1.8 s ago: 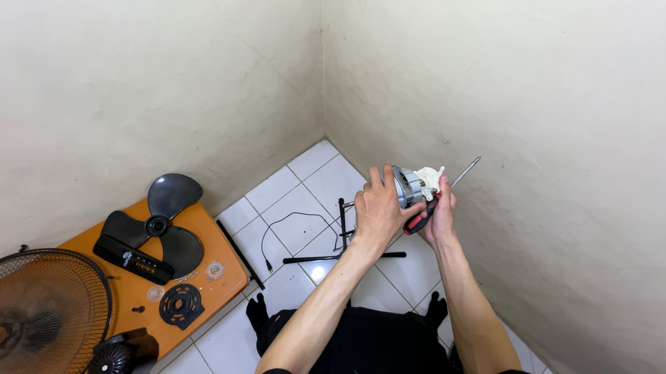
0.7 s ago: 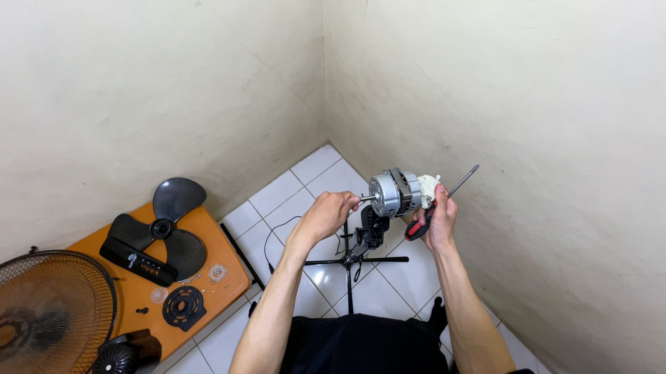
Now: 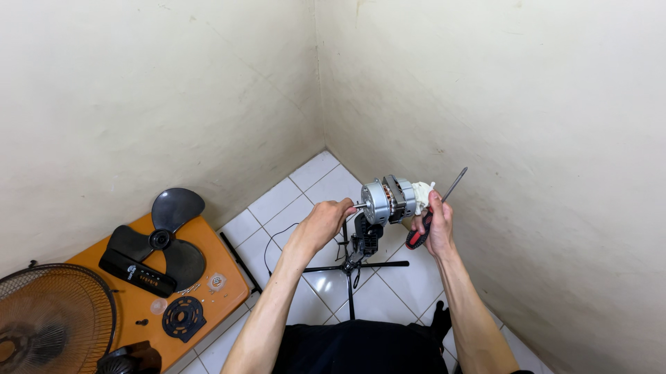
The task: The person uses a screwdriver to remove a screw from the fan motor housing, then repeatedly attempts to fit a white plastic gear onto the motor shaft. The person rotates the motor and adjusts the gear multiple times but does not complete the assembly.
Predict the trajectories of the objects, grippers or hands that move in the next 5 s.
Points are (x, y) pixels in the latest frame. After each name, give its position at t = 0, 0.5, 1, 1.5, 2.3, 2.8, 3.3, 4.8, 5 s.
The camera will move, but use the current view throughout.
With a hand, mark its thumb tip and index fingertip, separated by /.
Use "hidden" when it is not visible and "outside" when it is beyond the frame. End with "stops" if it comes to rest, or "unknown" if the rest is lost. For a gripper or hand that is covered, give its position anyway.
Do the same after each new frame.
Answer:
silver fan motor: (388, 201) (388, 205) (375, 209) (370, 210) (364, 207) (364, 206) (361, 204) stops
white plastic gearbox: (423, 196) (423, 205) (411, 213) (405, 216) (395, 218) (394, 219) (390, 215) (385, 214) (384, 213)
red and black screwdriver: (432, 213) (436, 223) (430, 229) (423, 233) (418, 237) (418, 237) (414, 232) (410, 229) (412, 226)
left hand: (357, 209)/(347, 210) (354, 209)/(351, 208) (341, 205)/(337, 206) (339, 206)/(334, 209) (379, 240)/(348, 193) (379, 237)/(351, 198) (373, 222)/(351, 189) (370, 242)/(344, 177) (377, 233)/(345, 178)
right hand: (435, 191)/(418, 197) (427, 205)/(421, 198) (408, 216)/(414, 210) (399, 219)/(410, 215) (401, 225)/(398, 209) (396, 230)/(396, 210) (394, 223)/(393, 207) (389, 218)/(386, 206) (389, 218)/(389, 205)

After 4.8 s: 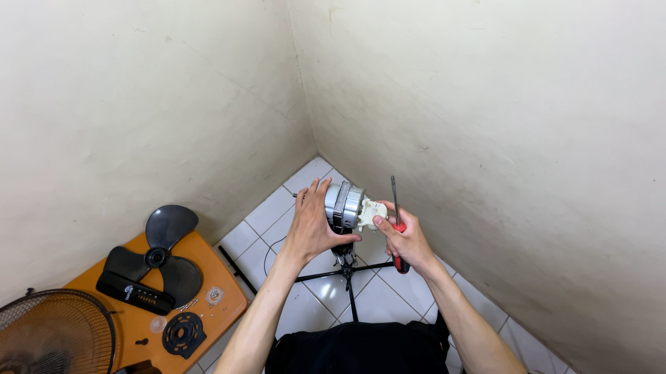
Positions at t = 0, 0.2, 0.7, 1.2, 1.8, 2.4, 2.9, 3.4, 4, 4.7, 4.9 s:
silver fan motor: (343, 205) (345, 203) (348, 202) (348, 201) (348, 201) (359, 199) (357, 198) (356, 199) (353, 194) stops
white plastic gearbox: (373, 214) (372, 213) (375, 212) (375, 217) (370, 222) (393, 228) (392, 226) (389, 226) (384, 219) stops
red and black screwdriver: (399, 226) (400, 224) (402, 225) (400, 238) (391, 245) (407, 250) (397, 249) (398, 245) (393, 253) (387, 251) (387, 251)
left hand: (359, 243)/(328, 180) (366, 233)/(330, 181) (363, 226)/(335, 180) (360, 227)/(342, 177) (356, 234)/(360, 193) (380, 245)/(393, 215) (386, 243)/(384, 213) (377, 238)/(398, 209) (370, 232)/(386, 206) stops
right hand: (376, 218)/(374, 206) (376, 217)/(376, 204) (379, 220)/(380, 204) (375, 238)/(375, 227) (380, 239)/(373, 229) (386, 238)/(395, 232) (381, 238)/(390, 239) (380, 235)/(389, 228) (383, 242)/(389, 259) (379, 240)/(379, 260) (379, 241)/(379, 260)

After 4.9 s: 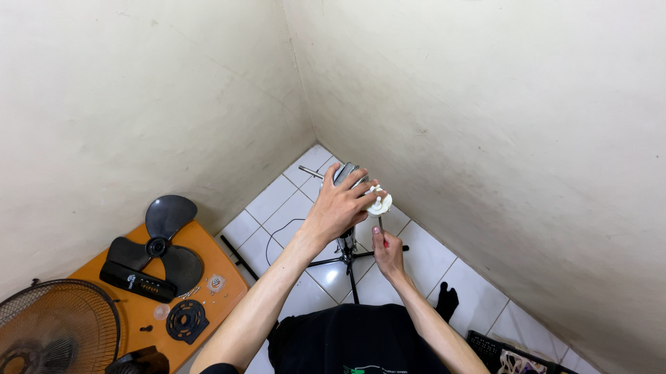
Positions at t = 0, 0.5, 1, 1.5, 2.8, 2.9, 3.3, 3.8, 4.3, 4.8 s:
silver fan motor: (346, 181) (351, 182) (347, 183) (350, 185) (352, 189) (350, 188) (349, 191) (344, 191) (357, 211) (350, 217)
white plastic gearbox: (379, 202) (376, 209) (382, 208) (401, 195) (392, 209) (391, 209) (382, 197) (374, 197) (392, 205) (392, 217)
red and black screwdriver: (384, 239) (392, 240) (409, 220) (419, 202) (415, 220) (416, 220) (406, 208) (387, 204) (408, 209) (412, 218)
left hand: (365, 215)/(383, 195) (366, 223)/(371, 206) (373, 229)/(386, 185) (372, 211)/(382, 192) (367, 211)/(358, 170) (360, 211)/(343, 164) (363, 211)/(340, 171) (358, 204)/(335, 171) (377, 230)/(340, 194) (365, 240)/(340, 200)
right hand: (376, 229)/(376, 248) (383, 230)/(380, 244) (380, 218)/(393, 195) (416, 196)/(398, 183) (397, 206)/(397, 197) (395, 204)/(397, 198) (379, 197)/(390, 188) (372, 191)/(381, 199) (389, 207)/(398, 203) (390, 235)/(385, 199)

